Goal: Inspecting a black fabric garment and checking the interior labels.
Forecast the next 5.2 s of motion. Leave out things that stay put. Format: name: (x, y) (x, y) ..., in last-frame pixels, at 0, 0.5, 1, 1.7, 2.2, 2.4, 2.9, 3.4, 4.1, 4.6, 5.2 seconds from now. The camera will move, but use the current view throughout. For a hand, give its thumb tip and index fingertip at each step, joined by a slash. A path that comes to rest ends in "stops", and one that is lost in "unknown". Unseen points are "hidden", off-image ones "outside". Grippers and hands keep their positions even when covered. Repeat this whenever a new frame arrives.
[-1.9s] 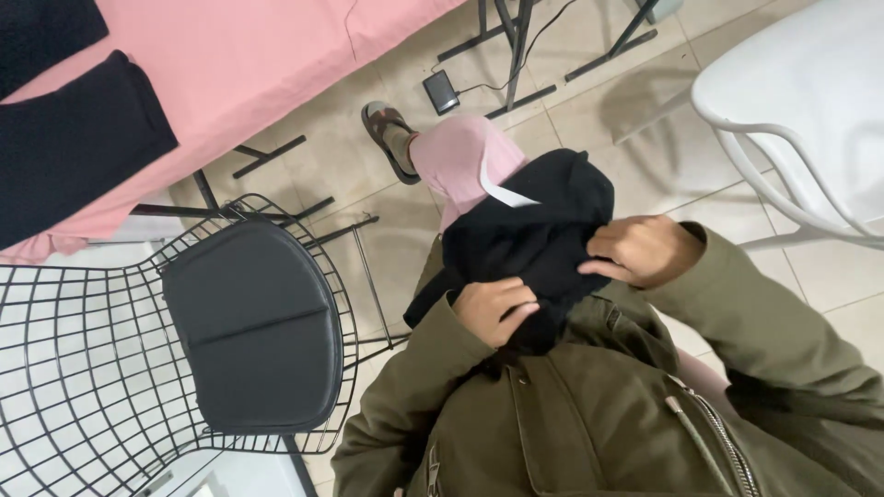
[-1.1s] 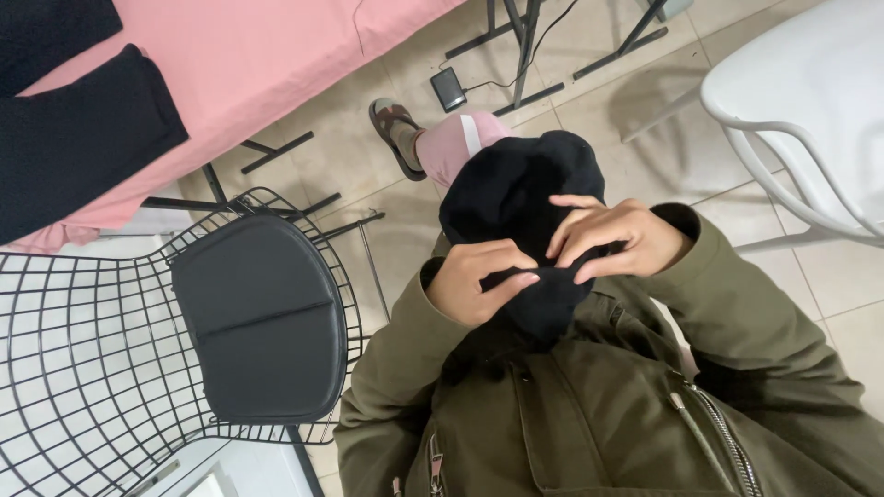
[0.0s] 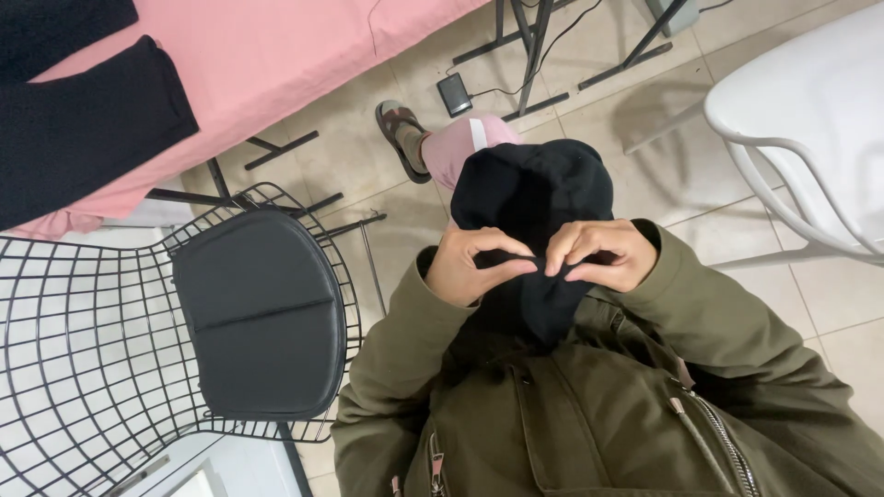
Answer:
black garment with white label: (533, 221) (536, 233) (536, 226) (534, 233) (542, 245) (539, 247) (524, 245) (526, 233) (534, 241) (533, 232) (528, 233)
left hand: (531, 270)/(527, 256) (475, 234)/(468, 226) (522, 261)/(516, 250) (515, 273)/(508, 256) (500, 280)/(489, 272) (482, 309)/(470, 304) (531, 303)/(526, 293) (536, 295)/(537, 284) (532, 303)/(529, 288) (528, 285)/(516, 266) (535, 287)/(533, 277)
right hand: (568, 276)/(579, 268) (605, 225)/(607, 204) (556, 270)/(551, 251) (565, 274)/(574, 265) (579, 271)/(595, 244) (593, 260)/(614, 235) (571, 307)/(561, 293) (560, 293)/(529, 267) (567, 304)/(556, 292) (556, 297)/(555, 290) (562, 298)/(545, 272)

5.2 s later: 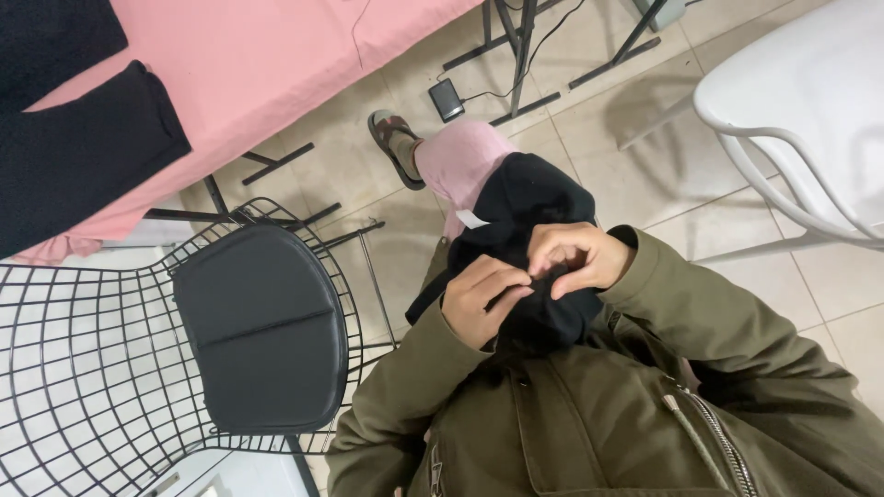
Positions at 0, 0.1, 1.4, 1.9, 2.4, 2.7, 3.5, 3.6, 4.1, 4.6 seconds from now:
black garment with white label: (518, 235) (517, 234) (519, 253) (492, 243) (496, 233) (492, 226) (492, 225) (494, 228) (523, 248) (526, 215)
left hand: (527, 288)/(524, 278) (524, 286)/(523, 276) (472, 344)/(470, 344) (537, 346)/(526, 341) (521, 292)/(513, 291) (513, 275)/(504, 273) (532, 303)/(524, 258) (524, 310)/(517, 270) (479, 296)/(465, 278) (456, 259)/(473, 243)
right hand: (556, 298)/(537, 273) (557, 292)/(531, 263) (594, 221)/(593, 225) (542, 182)/(520, 166) (542, 190)/(523, 199) (539, 279)/(532, 258) (564, 318)/(541, 308) (571, 315)/(555, 308) (664, 220)/(652, 217) (642, 155)/(622, 150)

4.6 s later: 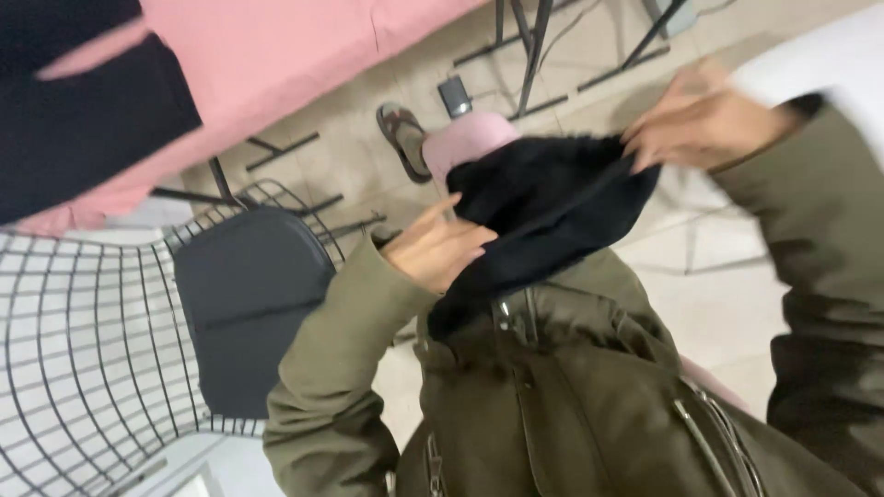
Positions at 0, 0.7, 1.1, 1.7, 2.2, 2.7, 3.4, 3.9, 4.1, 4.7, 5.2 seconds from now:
black garment with white label: (546, 214) (555, 186) (546, 185) (532, 238) (525, 241) (530, 245) (528, 227) (531, 219) (531, 220) (537, 214) (537, 209)
left hand: (473, 251)/(492, 237) (563, 214)/(564, 201) (560, 227)/(559, 221) (501, 351)/(511, 347) (524, 349)/(526, 341) (534, 348)/(536, 342) (510, 293)/(524, 275) (535, 285)/(542, 275) (544, 292)/(546, 282) (560, 287)/(544, 266) (559, 282)/(555, 265)
right hand: (666, 166)/(647, 158) (606, 217)/(594, 211) (591, 233)/(581, 214) (612, 159)/(597, 161) (597, 179)/(576, 180) (592, 224)/(570, 217) (581, 226)/(566, 214) (598, 264)/(566, 250) (586, 293)/(581, 279) (583, 292)/(587, 287) (585, 285)/(587, 279)

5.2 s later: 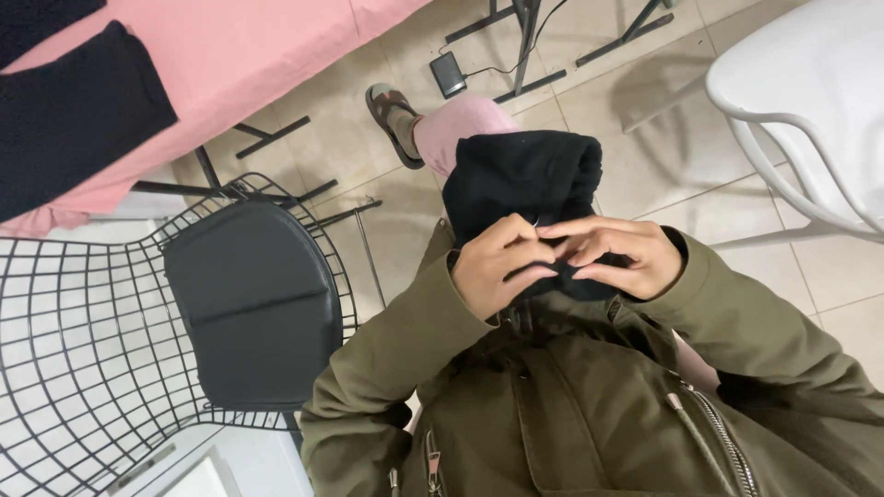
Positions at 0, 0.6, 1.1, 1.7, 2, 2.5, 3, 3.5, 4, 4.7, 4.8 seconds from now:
black garment with white label: (525, 200) (530, 210) (530, 210) (530, 215) (530, 215) (529, 216) (529, 217) (528, 218) (525, 220) stops
left hand: (551, 275)/(545, 258) (539, 279)/(531, 260) (543, 278)/(532, 258) (535, 266)/(530, 251) (538, 276)/(530, 253) (529, 277)/(523, 260) (535, 291)/(533, 274) (529, 275)/(532, 261) (514, 263)/(522, 253) (543, 299)/(540, 283) (549, 311)/(545, 293)
right hand: (578, 276)/(580, 270) (592, 268)/(608, 264) (596, 266)/(609, 261) (592, 268)/(602, 261) (592, 272)/(604, 266) (579, 282)/(595, 274) (582, 279)/(595, 271) (577, 285)/(584, 268) (595, 271)/(605, 264) (575, 301)/(579, 284) (578, 308)/(570, 288)

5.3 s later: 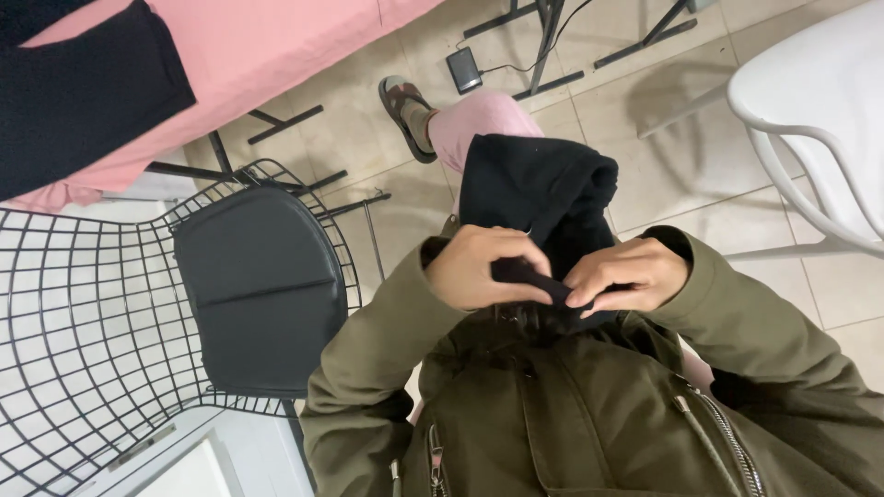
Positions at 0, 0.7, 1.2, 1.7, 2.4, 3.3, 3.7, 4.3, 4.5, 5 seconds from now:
black garment with white label: (539, 218) (541, 219) (539, 218) (535, 213) (554, 200) (529, 203) (547, 202) (569, 224) (574, 228) (652, 129)
left hand: (546, 299)/(541, 274) (528, 275)/(526, 258) (550, 285)/(534, 264) (558, 278)/(553, 268) (548, 282)/(556, 255) (529, 269)/(527, 272) (495, 245)/(524, 234) (514, 223)/(532, 222) (479, 250)/(475, 245) (503, 293)/(510, 190)
right hand: (588, 311)/(577, 298) (587, 306)/(577, 295) (592, 296)/(586, 283) (577, 292)/(578, 274) (593, 297)/(582, 286) (582, 240)/(573, 212) (583, 270)/(570, 258) (653, 287)/(648, 273) (684, 277)/(679, 266) (875, 46)/(812, 37)

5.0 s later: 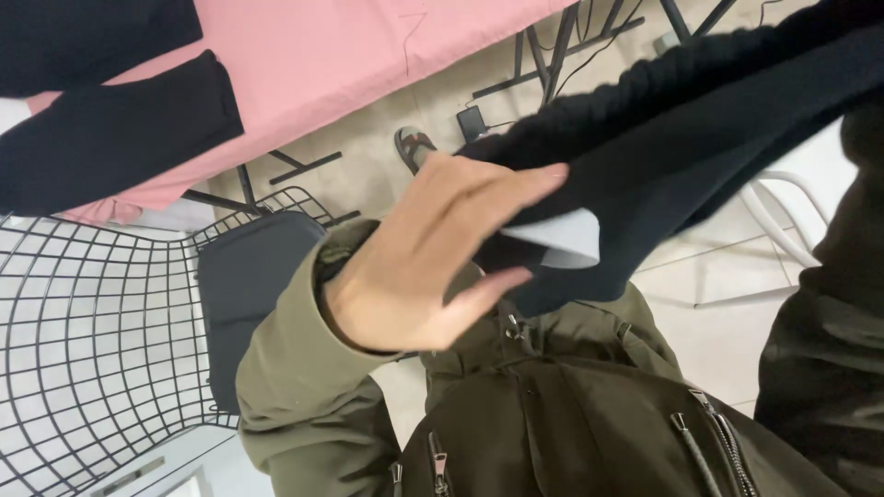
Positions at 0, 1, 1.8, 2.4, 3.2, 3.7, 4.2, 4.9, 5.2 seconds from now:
black garment with white label: (649, 166) (566, 236) (563, 242) (562, 247) (563, 265) (570, 270) (557, 269) (567, 284) (567, 277)
left hand: (521, 282)/(535, 184) (498, 250)/(527, 237) (553, 230)/(546, 218) (542, 243)/(539, 232) (520, 245)/(513, 230) (527, 257)/(517, 234) (505, 267)/(506, 256) (543, 290)/(539, 253) (538, 275)/(535, 262)
right hand: (837, 102)/(785, 94) (601, 192)/(605, 195) (580, 225)/(583, 206) (588, 243)/(577, 230) (561, 242)/(544, 231) (569, 259)/(543, 245) (568, 268)/(546, 254) (570, 292)/(546, 286) (585, 288)/(560, 272)

